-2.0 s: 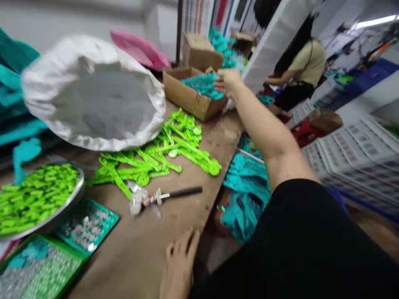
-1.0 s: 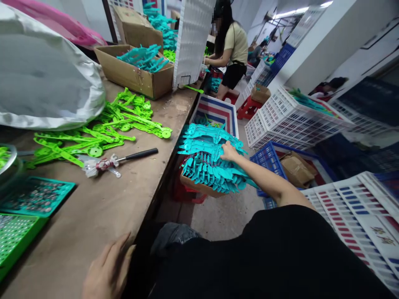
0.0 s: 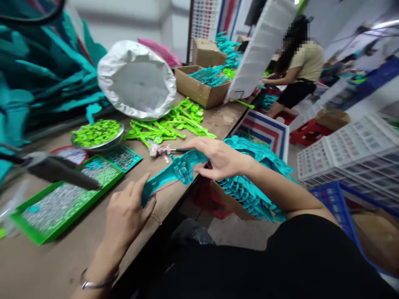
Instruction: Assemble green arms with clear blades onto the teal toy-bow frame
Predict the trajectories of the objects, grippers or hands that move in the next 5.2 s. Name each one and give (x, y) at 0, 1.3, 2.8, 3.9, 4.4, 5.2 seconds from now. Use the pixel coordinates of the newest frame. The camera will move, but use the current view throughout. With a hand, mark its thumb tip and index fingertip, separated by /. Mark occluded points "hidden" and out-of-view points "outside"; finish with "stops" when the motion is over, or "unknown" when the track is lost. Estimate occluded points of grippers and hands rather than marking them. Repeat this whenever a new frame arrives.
teal toy-bow frame: (182, 169) (111, 232) (102, 235) (96, 239) stops
left hand: (153, 192)/(149, 173) (73, 285)/(58, 271) (85, 258)/(76, 242) (73, 268)/(69, 248) (75, 268)/(69, 249) (81, 258)/(74, 244)
right hand: (199, 167)/(182, 151) (150, 200)/(150, 203) (121, 177)/(118, 178) (128, 163)/(124, 164) (110, 206)/(110, 208) (121, 208)/(109, 210)

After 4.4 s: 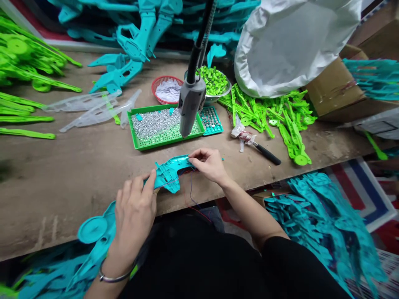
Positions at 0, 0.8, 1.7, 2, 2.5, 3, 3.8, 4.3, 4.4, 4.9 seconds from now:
teal toy-bow frame: (167, 175) (165, 171) (164, 164) stops
thin wire with LED lights: (161, 190) (161, 190) (140, 208) (136, 212) (141, 207) (141, 208) (127, 215) (101, 212) (120, 215) (140, 197)
right hand: (189, 160)/(187, 160) (193, 166)/(184, 160) (201, 168)/(200, 168) (202, 167)/(199, 167) (202, 167)/(199, 168) (201, 168)/(204, 162) (199, 172)/(197, 169) (213, 185)/(212, 183) (220, 178)/(221, 177) (152, 195)/(144, 188)

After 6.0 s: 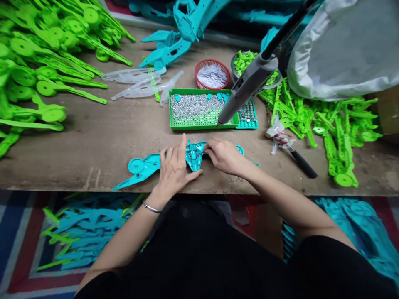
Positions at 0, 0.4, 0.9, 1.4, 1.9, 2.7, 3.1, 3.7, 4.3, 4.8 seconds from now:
teal toy-bow frame: (195, 154) (193, 161) (193, 162) (194, 162) (195, 161) (198, 161) (197, 160) (198, 157) stops
thin wire with LED lights: (196, 150) (193, 159) (192, 162) (184, 163) (181, 165) (178, 163) (154, 164) (153, 161) (153, 160) (147, 161)
left hand: (202, 169)/(185, 134) (201, 177)/(191, 151) (184, 164)/(186, 165) (175, 163)/(176, 163) (171, 170)/(174, 168) (161, 171)/(165, 168) (120, 168)/(109, 167) (121, 166)/(106, 166) (119, 165)/(103, 163) (115, 165)/(100, 168)
right hand: (207, 150)/(205, 152) (202, 158)/(201, 161) (203, 162)/(199, 158) (203, 161)/(197, 158) (205, 160)/(203, 148) (209, 154)/(205, 151) (220, 151)/(214, 150) (218, 173)/(216, 172) (212, 177)/(214, 168) (208, 154)/(202, 155)

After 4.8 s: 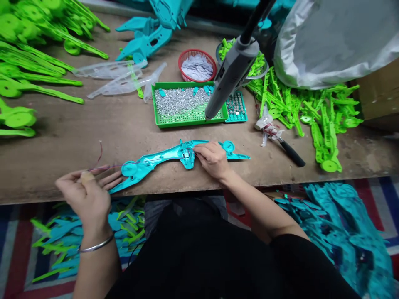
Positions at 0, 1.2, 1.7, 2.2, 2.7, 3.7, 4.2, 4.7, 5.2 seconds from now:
green plastic arm with round hub: hidden outside outside outside (80, 151) (143, 160) (148, 161) (147, 166) (139, 167)
thin wire with LED lights: (134, 163) (126, 160) (191, 147) (188, 150) (175, 139) (182, 145) (182, 149) (182, 151) (157, 165)
left hand: (98, 170)/(81, 174) (120, 162)/(126, 162) (86, 144)/(95, 139) outside (68, 135)/(71, 134) (140, 150)/(130, 152) (134, 155)/(126, 146) (175, 189)/(157, 156) (157, 170)/(157, 167)
right hand: (198, 151)/(192, 152) (124, 160)/(128, 165) (185, 146)/(189, 148) (184, 151)/(188, 151) (174, 139)/(174, 141) (181, 144)/(180, 146) (180, 149)/(180, 150) (180, 151)/(180, 153) (159, 163)/(160, 167)

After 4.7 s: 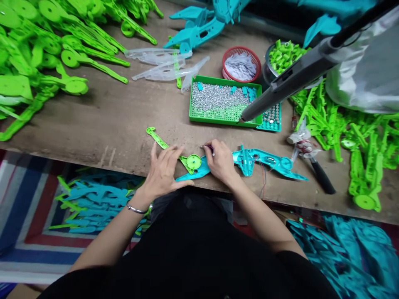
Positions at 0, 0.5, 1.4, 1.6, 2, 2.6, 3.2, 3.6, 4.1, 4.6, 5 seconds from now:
green plastic arm with round hub: (176, 154) (169, 153) (168, 153) (167, 152) (166, 152) (167, 152) (165, 150) (164, 151) (164, 152) (165, 152) (162, 152)
thin wire with LED lights: (206, 147) (183, 155) (173, 155) (173, 155) (174, 156) (175, 156) (171, 153) (168, 149) (164, 148) (165, 148) (161, 148)
left hand: (193, 182)/(185, 146) (183, 159)/(181, 157) (168, 159)/(160, 149) (168, 157)/(157, 148) (177, 157)/(171, 153) (179, 157)/(172, 150) (177, 158)/(170, 151) (175, 156)/(166, 144) (168, 149)/(160, 142) (166, 148)/(160, 143) (168, 146)/(159, 143)
right hand: (205, 147)/(203, 148) (185, 154)/(185, 158) (177, 152)/(177, 155) (178, 152)/(177, 155) (177, 153)/(177, 156) (182, 155)/(176, 155) (174, 155)/(162, 151) (171, 144)/(166, 147) (167, 146)/(164, 147) (168, 143)/(165, 146) (164, 146)/(148, 137)

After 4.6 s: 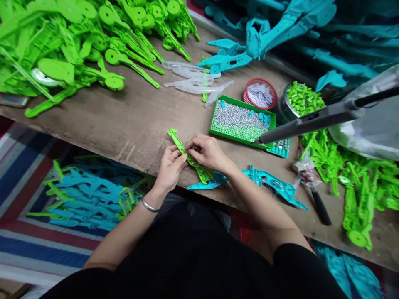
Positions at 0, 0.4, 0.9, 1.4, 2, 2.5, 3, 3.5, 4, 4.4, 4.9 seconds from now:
green plastic arm with round hub: (189, 158) (187, 158) (188, 159) (186, 158) (184, 156) (184, 156) (181, 152) (189, 161) (191, 162) stops
thin wire with LED lights: (186, 154) (183, 153) (180, 149) (179, 148) (179, 148) (179, 148) (179, 149) (194, 166) (195, 168) (194, 166) (200, 168)
left hand: (189, 154)/(181, 148) (190, 153)/(179, 148) (189, 153)/(179, 148) (190, 154)/(180, 149) (188, 154)/(181, 143) (188, 154)/(181, 143) (188, 155)/(179, 145) (188, 156)/(179, 146) (191, 166)/(196, 159) (191, 165)/(197, 162) (187, 164)/(195, 168)
right hand: (189, 150)/(186, 152) (189, 152)/(176, 141) (183, 148)/(176, 149) (184, 147)/(177, 144) (184, 147)/(177, 145) (183, 146)/(177, 141) (183, 155)/(177, 157) (199, 170)/(199, 161) (195, 172)/(193, 166) (195, 173)/(192, 171) (202, 172)/(200, 173)

